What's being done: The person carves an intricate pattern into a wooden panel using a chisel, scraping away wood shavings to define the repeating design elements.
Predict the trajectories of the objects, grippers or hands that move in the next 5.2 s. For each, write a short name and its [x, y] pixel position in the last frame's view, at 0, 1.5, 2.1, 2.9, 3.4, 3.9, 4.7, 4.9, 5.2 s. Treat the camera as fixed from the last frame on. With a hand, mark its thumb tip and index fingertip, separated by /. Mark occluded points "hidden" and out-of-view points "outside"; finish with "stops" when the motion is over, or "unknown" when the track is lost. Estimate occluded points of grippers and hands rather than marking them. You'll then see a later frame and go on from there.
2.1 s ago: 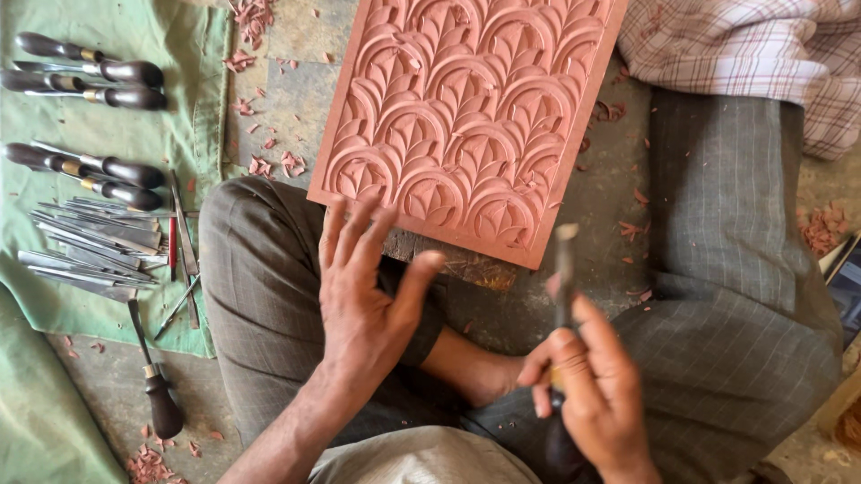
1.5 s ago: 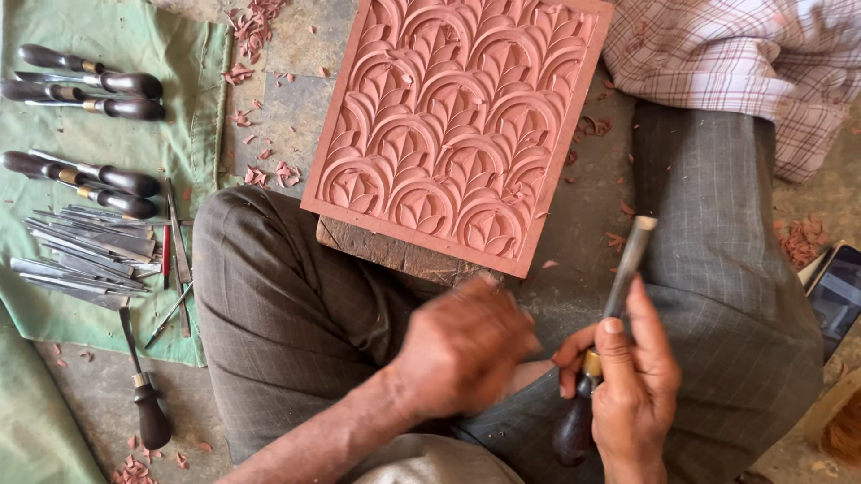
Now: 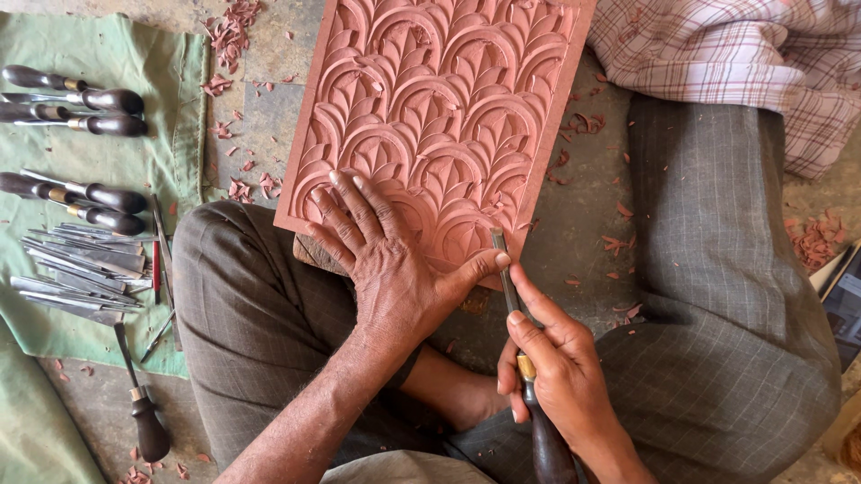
right hand: [517, 319]/[511, 268] [510, 313]/[508, 261] [512, 313]/[507, 264] [504, 306]/[498, 256] [504, 305]/[500, 255] [514, 317]/[510, 261] [501, 306]/[497, 253] [516, 317]/[511, 266] [513, 312]/[508, 262]

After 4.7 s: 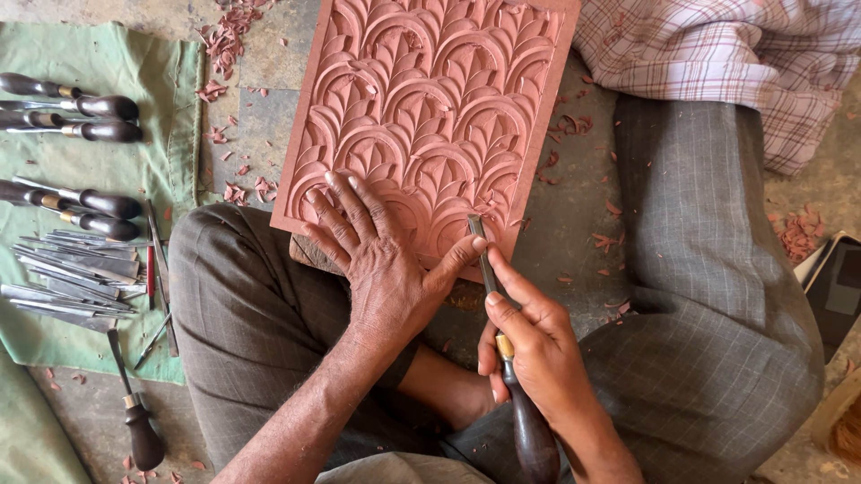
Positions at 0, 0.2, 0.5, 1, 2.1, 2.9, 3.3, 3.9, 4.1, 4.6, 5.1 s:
dark-handled carving chisel: [506, 347] [518, 357] [516, 352] [520, 362] [515, 356] [513, 357] [505, 352] [514, 357] [510, 355] [518, 380] [511, 369]
left hand: [482, 247]/[347, 177] [490, 259]/[344, 184] [488, 256]/[343, 181] [494, 264]/[342, 184] [487, 258]/[344, 184] [489, 260]/[345, 183] [480, 252]/[347, 183] [484, 259]/[348, 187] [478, 254]/[350, 184] [497, 277]/[350, 188] [500, 274]/[347, 188]
right hand: [492, 299]/[487, 249] [507, 310]/[501, 261] [504, 305]/[498, 257] [510, 315]/[502, 263] [502, 310]/[494, 261] [501, 310]/[498, 261] [491, 305]/[488, 255] [499, 306]/[495, 258] [495, 309]/[492, 257] [517, 342]/[522, 286] [508, 324]/[507, 274]

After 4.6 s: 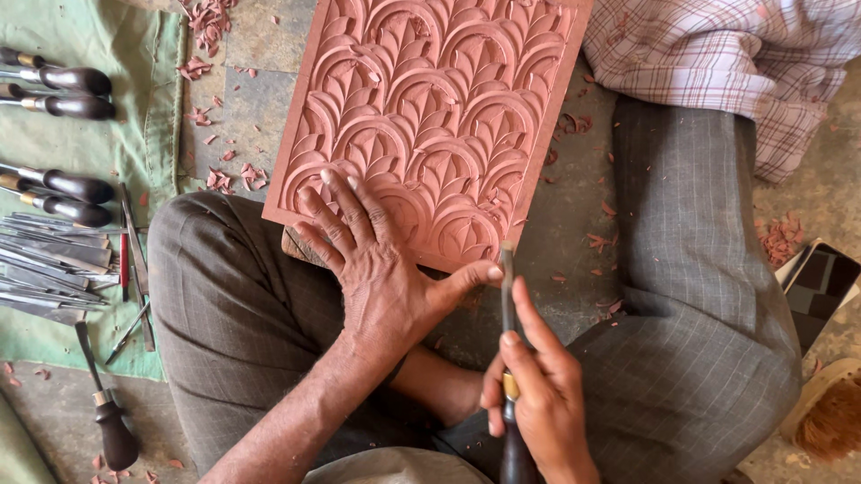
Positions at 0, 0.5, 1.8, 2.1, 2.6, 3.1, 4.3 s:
dark-handled carving chisel: [510, 376] [503, 365] [502, 372] [497, 369] [502, 371] [550, 364] [368, 388]
carved reddish wooden panel: [426, 118] [420, 121] [423, 120] [420, 121] [419, 134] [390, 118] [390, 118]
left hand: [491, 275]/[343, 180] [494, 271]/[340, 181] [494, 278]/[343, 180] [493, 276]/[342, 181] [493, 278]/[342, 186] [486, 356]/[487, 310] [324, 291]/[343, 327]
right hand: [510, 339]/[515, 282] [500, 321]/[499, 271] [499, 330]/[501, 278] [496, 326]/[500, 278] [500, 330]/[503, 278] [560, 329]/[580, 271] [369, 417]/[381, 347]

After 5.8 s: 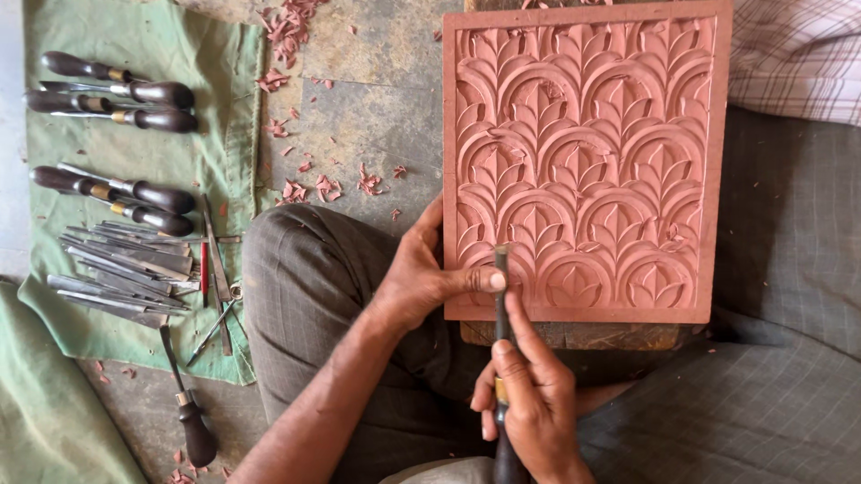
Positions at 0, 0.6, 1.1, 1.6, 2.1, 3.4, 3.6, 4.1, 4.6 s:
dark-handled carving chisel: [503, 379] [495, 370] [489, 363] [484, 351] [489, 354] [495, 345] [489, 332] [492, 358] [484, 346]
left hand: [499, 278]/[468, 185] [495, 262]/[484, 194] [493, 255]/[482, 194] [487, 245]/[480, 195] [485, 248]/[477, 191] [482, 237]/[478, 201] [471, 223]/[471, 193] [486, 251]/[477, 200] [482, 242]/[472, 196]
right hand: [502, 349]/[509, 290] [494, 333]/[500, 277] [490, 329]/[496, 273] [483, 316]/[490, 261] [488, 319]/[493, 263] [487, 303]/[486, 247] [483, 292]/[481, 236] [487, 323]/[493, 267] [482, 306]/[486, 254]

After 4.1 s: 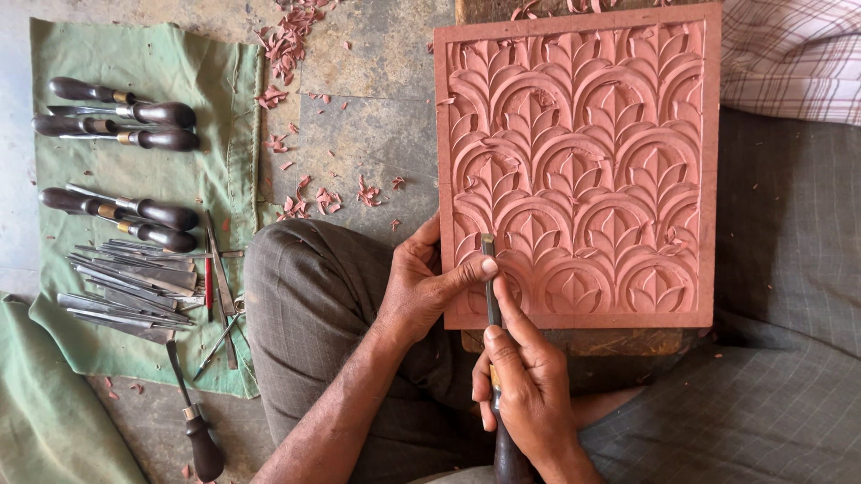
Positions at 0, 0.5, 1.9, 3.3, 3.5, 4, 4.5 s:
dark-handled carving chisel: [496, 371] [488, 359] [506, 368] [516, 366] [522, 364] [523, 353] [506, 357]
left hand: [488, 263]/[478, 210] [484, 253]/[474, 206] [489, 257]/[477, 205] [489, 256]/[476, 208] [489, 255]/[475, 208] [481, 244]/[475, 208] [472, 249]/[463, 200]
right hand: [491, 335]/[497, 277] [485, 319]/[489, 264] [500, 326]/[498, 271] [507, 323]/[498, 267] [512, 320]/[497, 263] [509, 309]/[493, 252] [492, 317]/[486, 259]

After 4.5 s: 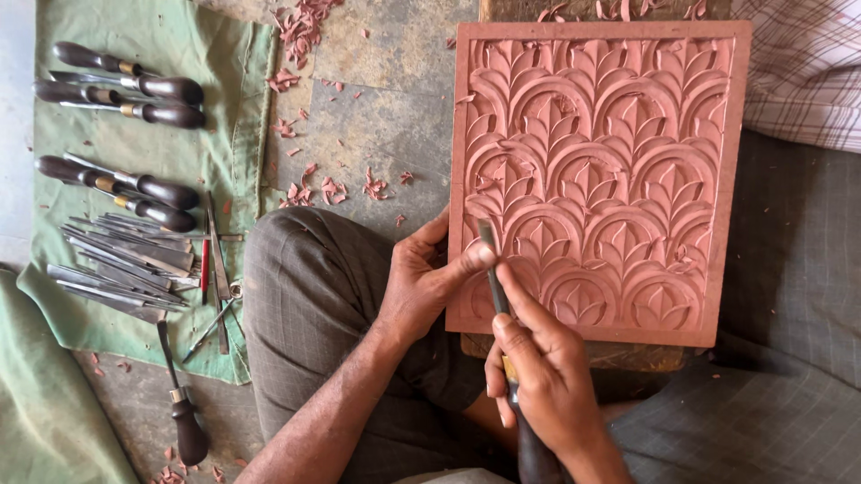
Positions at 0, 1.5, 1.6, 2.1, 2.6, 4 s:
dark-handled carving chisel: [511, 363] [511, 369] [511, 368] [512, 355] [505, 347] [522, 365]
left hand: [485, 252]/[478, 202] [497, 259]/[485, 207] [497, 258]/[484, 206] [489, 245]/[483, 202] [464, 229]/[478, 213] [496, 255]/[480, 203]
right hand: [501, 321]/[497, 263] [507, 328]/[506, 271] [508, 328]/[506, 267] [501, 314]/[498, 256] [484, 304]/[474, 244] [515, 321]/[506, 263]

